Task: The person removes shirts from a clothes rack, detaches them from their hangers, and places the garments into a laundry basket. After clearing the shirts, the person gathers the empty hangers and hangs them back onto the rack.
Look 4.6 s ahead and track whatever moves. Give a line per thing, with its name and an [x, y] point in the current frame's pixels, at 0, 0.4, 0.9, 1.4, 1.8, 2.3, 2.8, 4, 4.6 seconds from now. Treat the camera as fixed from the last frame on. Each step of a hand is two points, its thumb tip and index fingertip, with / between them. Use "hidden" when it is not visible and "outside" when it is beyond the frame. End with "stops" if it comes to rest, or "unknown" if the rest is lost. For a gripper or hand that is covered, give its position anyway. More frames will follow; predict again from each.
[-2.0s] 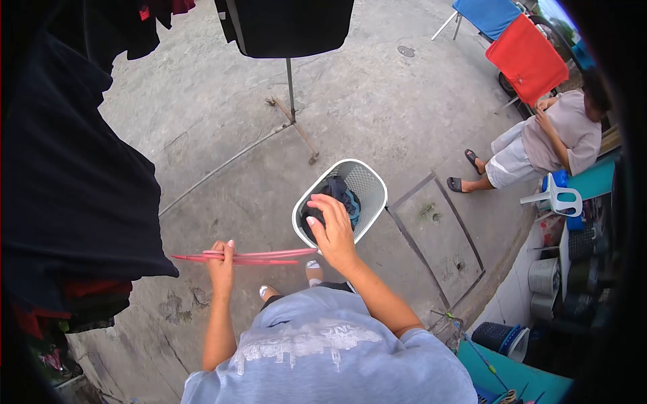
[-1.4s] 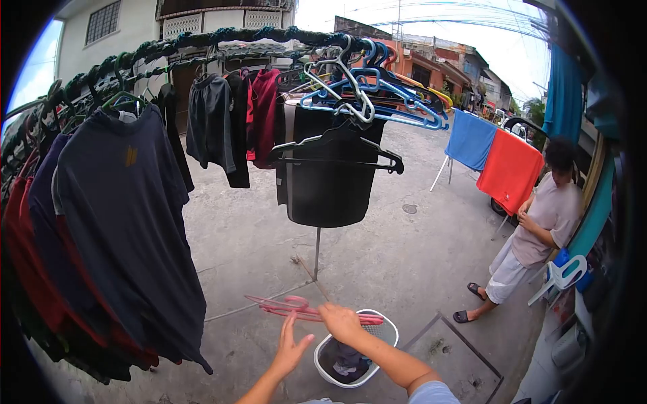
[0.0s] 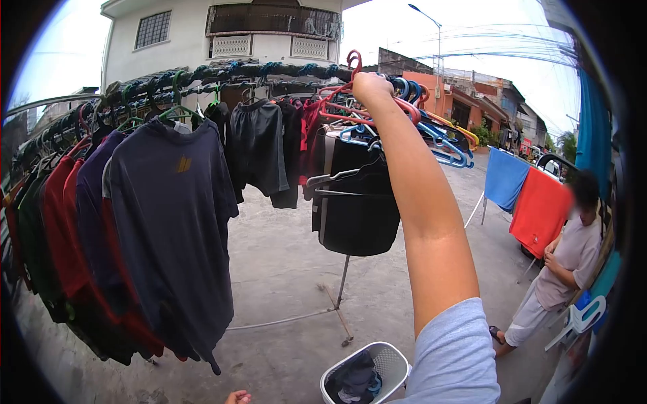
pair of pink hangers: [362, 101] [360, 116] stops
grey-red and navy shirts: [174, 232] [174, 232] [193, 231] [219, 215] [247, 270] [290, 398] [283, 391] [313, 399] outside
green and black hangers: [174, 109] [174, 109] [169, 106] [199, 94] [209, 171] [276, 351] [253, 356] [284, 370] [290, 383]
left hand: [247, 397]/[246, 392] [208, 393]/[208, 388] [191, 380]/[193, 376] [180, 381]/[184, 378] [161, 328]/[151, 300] [281, 329]/[281, 338] [248, 329]/[250, 334] [277, 345]/[281, 348] [258, 360]/[265, 363]
right hand: [361, 90]/[361, 85] [297, 79]/[306, 72] [122, 139]/[150, 126] [174, 108]/[187, 103] [206, 213]/[216, 205] [305, 380]/[305, 357] outside/[323, 390] [351, 398]/[356, 392] outside/[350, 400]

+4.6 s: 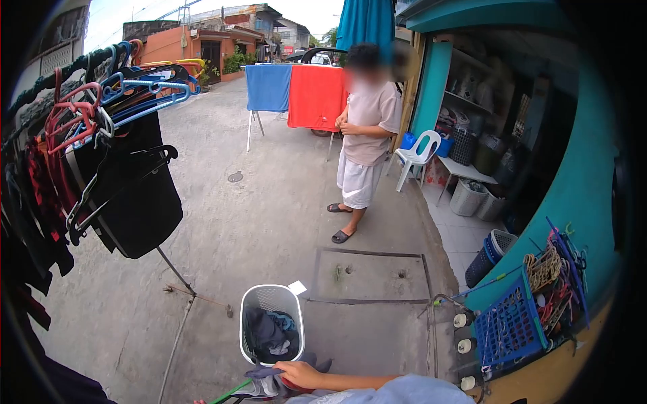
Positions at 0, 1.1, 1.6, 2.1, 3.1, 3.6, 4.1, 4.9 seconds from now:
grey-red and navy shirts: [275, 382] [327, 282] [281, 301] [267, 334] stops
green and black hangers: [233, 390] outside outside [223, 398] [125, 249] [55, 98] [61, 110] [68, 121]
left hand: [195, 400]/[201, 396] outside outside [180, 381]/[184, 385] outside outside outside outside
right hand: [281, 374]/[275, 365] [305, 230]/[299, 226] [270, 256]/[269, 254] [227, 397]/[212, 380] [123, 240]/[128, 226] [53, 82]/[55, 72] [54, 93]/[56, 91] unknown

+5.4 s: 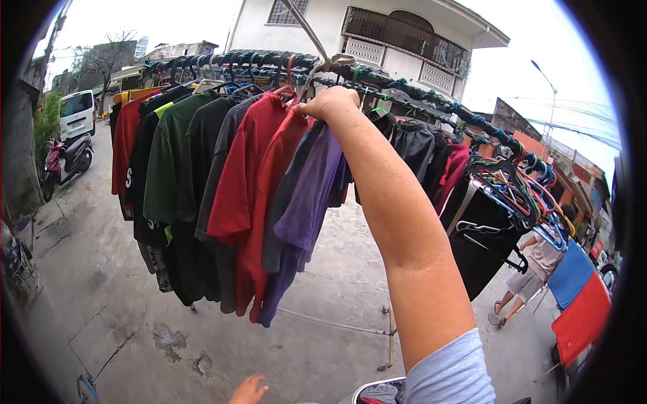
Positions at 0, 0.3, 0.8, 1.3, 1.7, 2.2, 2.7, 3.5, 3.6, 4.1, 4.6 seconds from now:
purple and teal shirts: [303, 197] [315, 193] [338, 195] [333, 343] [350, 393] [367, 377] [354, 396] [341, 402] outside [450, 393] [424, 393]
green and black hangers: [339, 89] [348, 97] [363, 91] [358, 266] [384, 339] [380, 348] [351, 349] [383, 365] [354, 348] [343, 360] [347, 368]
left hand: [266, 386]/[262, 377] [257, 384]/[254, 374] [262, 377]/[261, 366] [336, 318]/[339, 290] [399, 346]/[402, 329] [405, 332]/[396, 341] [367, 332]/[360, 340] [389, 334]/[385, 345] [370, 322]/[368, 334] [341, 334]/[333, 344] [348, 343]/[340, 352]
right hand: [296, 109]/[324, 101] [314, 125]/[335, 114] [357, 111]/[364, 107] [381, 313]/[382, 301] [404, 376]/[405, 366] [423, 391]/[442, 378] [424, 388]/[425, 386] [379, 396]/[383, 392] [394, 395]/[397, 393] [509, 364]/[508, 363] [464, 384]/[465, 384]

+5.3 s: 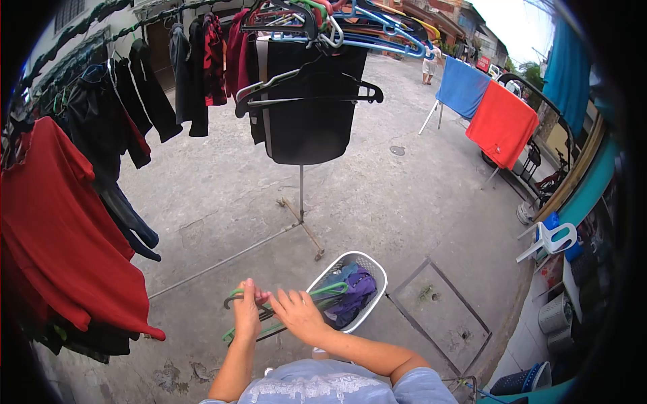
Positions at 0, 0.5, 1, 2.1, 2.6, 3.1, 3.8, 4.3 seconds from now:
green and black hangers: [283, 311] [273, 254] outside [271, 10] [258, 23] stops
two red shirts: [66, 237] [66, 237] [66, 237] [66, 237] [66, 237] [77, 203] [93, 197] [196, 321]
left hand: [248, 280]/[255, 292] [231, 278]/[218, 247] [185, 314]/[185, 302] [226, 333]/[230, 323] [197, 349]/[200, 338] [134, 374]/[139, 365] [115, 379]/[113, 371] [100, 338]/[82, 311]
right hand: [279, 314]/[273, 295] [256, 263]/[249, 255] outside outside unknown

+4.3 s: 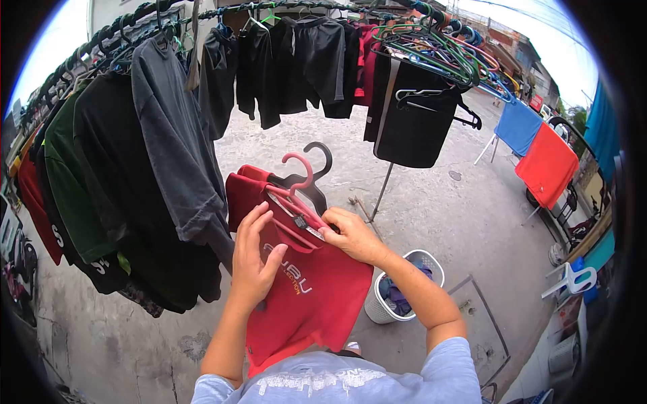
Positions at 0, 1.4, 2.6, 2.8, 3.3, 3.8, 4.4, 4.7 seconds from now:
two red shirts: [298, 278] [371, 317] [440, 265] [448, 256] [434, 253] [404, 281] stops
pink and black hangers: [295, 200] [313, 264] [284, 285] [293, 283] [308, 278] [342, 268] [373, 248] [419, 123]
left hand: [285, 248]/[271, 215] [311, 260]/[314, 260] [267, 288]/[267, 285] [277, 285]/[276, 283] [294, 282]/[294, 279] [327, 262]/[326, 261] [389, 225]/[381, 221] [347, 249]/[343, 238]
right hand: [322, 230]/[326, 226] [430, 275]/[428, 270] [483, 211]/[479, 209] [489, 207]/[485, 205] [485, 225]/[482, 223] [434, 256]/[435, 252] [391, 242]/[392, 233] [434, 119]/[440, 111]

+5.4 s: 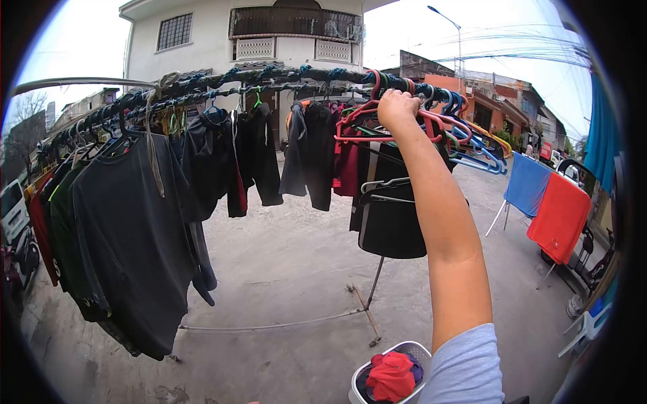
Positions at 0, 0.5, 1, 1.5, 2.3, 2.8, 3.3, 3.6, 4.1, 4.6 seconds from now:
pink and black hangers: [384, 119] [341, 128] [341, 128] [341, 128] hidden hidden hidden hidden hidden hidden
two dark grey shirts: [133, 242] [133, 242] [158, 231] [175, 247] outside outside outside outside outside outside
grey and black hangers: [116, 141] [116, 141] [123, 126] [103, 151] [246, 388] [247, 386] [257, 369] [244, 352] [279, 351] [360, 387]
left hand: outside/[259, 403] [205, 387]/[210, 383] [154, 382]/[159, 380] [109, 348]/[106, 338] [258, 363]/[257, 365] [242, 357]/[244, 359] [246, 345]/[248, 345] [227, 344]/[229, 345] [263, 340]/[264, 339] [343, 361]/[347, 361]
right hand: [386, 103]/[392, 94] [95, 151]/[107, 145] [109, 152]/[116, 145] [99, 186]/[100, 186] outside outside [357, 388]/[356, 389] [385, 387]/[380, 387] [369, 381]/[369, 381] [357, 376]/[351, 375]

